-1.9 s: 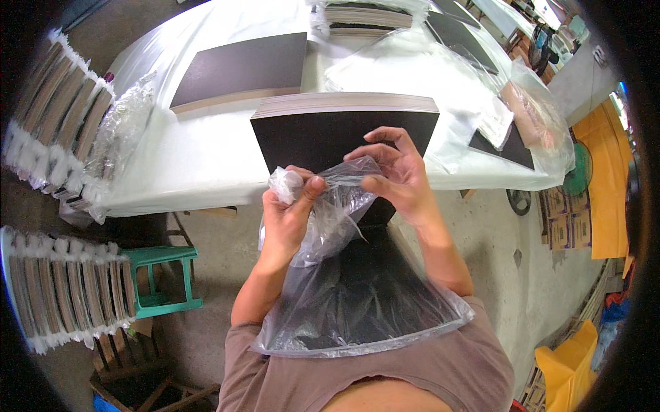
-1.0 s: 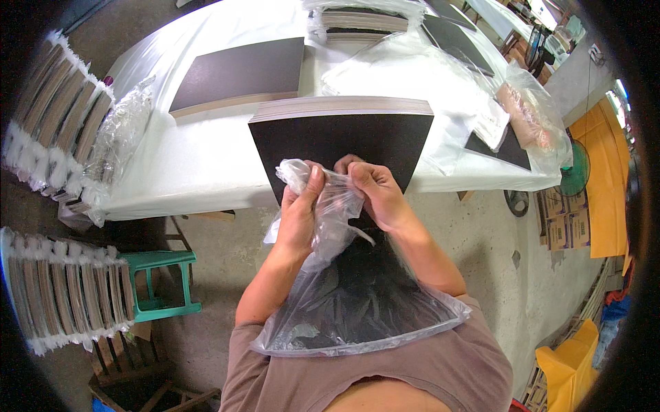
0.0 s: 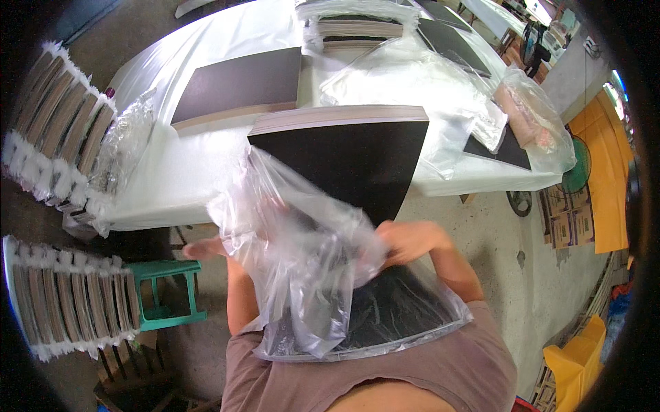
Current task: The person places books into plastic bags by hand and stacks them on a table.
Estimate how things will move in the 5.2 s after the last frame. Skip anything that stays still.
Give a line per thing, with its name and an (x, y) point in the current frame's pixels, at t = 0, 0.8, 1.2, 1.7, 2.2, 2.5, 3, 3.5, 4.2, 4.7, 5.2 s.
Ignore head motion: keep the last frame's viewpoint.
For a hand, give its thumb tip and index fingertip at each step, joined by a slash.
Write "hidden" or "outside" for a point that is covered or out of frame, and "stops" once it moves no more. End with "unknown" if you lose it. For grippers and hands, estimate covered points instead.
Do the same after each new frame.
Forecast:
bunch of clear plastic bags: (237, 221) (254, 227) (233, 203) (247, 216) (273, 235) (275, 247) (250, 237) (309, 213) (307, 211) (295, 222) (311, 203)
clear plastic bag: (304, 247) (326, 209) (338, 159) (342, 181) (349, 246) (359, 304) stops
clear plastic bag: hidden hidden hidden hidden hidden hidden hidden hidden hidden (324, 203) (333, 192)
black and white board: (345, 170) (345, 170) (338, 188) (336, 216) (349, 247) (359, 304) stops
left hand: (249, 250)/(284, 225) (258, 214)/(240, 173) (253, 184)/(247, 150) (266, 186)/(265, 183) (287, 241)/(290, 239) (282, 242)/(285, 245) (193, 233)/(254, 188) (308, 214)/(310, 198) (313, 196)/(314, 188) (284, 196)/(277, 201) (346, 194)/(332, 167)
right hand: (394, 266)/(374, 253) (411, 225)/(405, 194) (418, 134)/(427, 116) (436, 164)/(438, 152) (403, 231)/(399, 224) (391, 231)/(391, 225) (395, 240)/(393, 227) (333, 198)/(323, 193) (336, 190)/(334, 173) (346, 167)/(345, 141) (351, 177)/(352, 159)

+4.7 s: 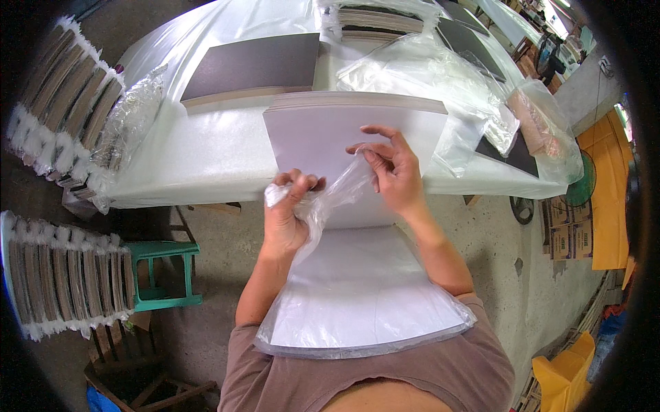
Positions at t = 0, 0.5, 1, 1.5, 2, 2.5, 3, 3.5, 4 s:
bunch of clear plastic bags: (309, 204) (328, 186) (333, 182) (323, 183) (298, 224) (254, 193) (257, 230) (245, 198) (227, 176)
clear plastic bag: (340, 187) (351, 178) (355, 177) (346, 198) (411, 206) (338, 192) (348, 225) (334, 195) (361, 148)
black and white board: (349, 154) (349, 154) (349, 154) (349, 154) (349, 154) (349, 154) (349, 154) (349, 154) (357, 167)
left hand: (300, 177)/(292, 181) (365, 181)/(352, 151) (357, 173)/(352, 176) (328, 154)/(336, 165) (313, 259)/(336, 213) (243, 186)/(262, 147) (296, 259)/(325, 242) (212, 214)/(273, 167) (262, 147)/(260, 108)
right hand: (366, 153)/(368, 127) (369, 164)/(372, 146) (368, 158)/(370, 170) (375, 166)/(373, 187) (505, 139)/(492, 132) (427, 218)/(396, 195) (467, 171)/(438, 149) (416, 211)/(407, 204) (441, 140)/(453, 111)

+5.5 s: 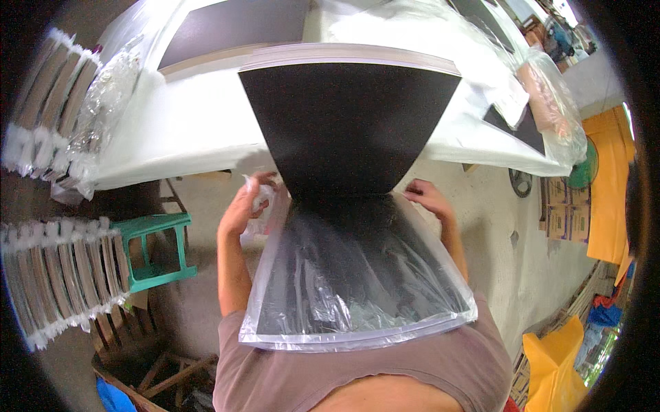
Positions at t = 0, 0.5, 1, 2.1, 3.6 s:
bunch of clear plastic bags: (258, 209) (321, 176) (321, 161) (326, 165) (328, 176)
clear plastic bag: (353, 273) (363, 282) stops
black and white board: (353, 271) (363, 280) stops
left hand: (254, 174)/(271, 177) (315, 162)/(331, 103) (292, 127)/(298, 119) (334, 138)/(333, 137) (330, 129)/(330, 129)
right hand: (405, 197)/(408, 193) (328, 151)/(335, 126) (360, 152)/(365, 76) (373, 126)/(392, 73) (354, 123)/(353, 140)

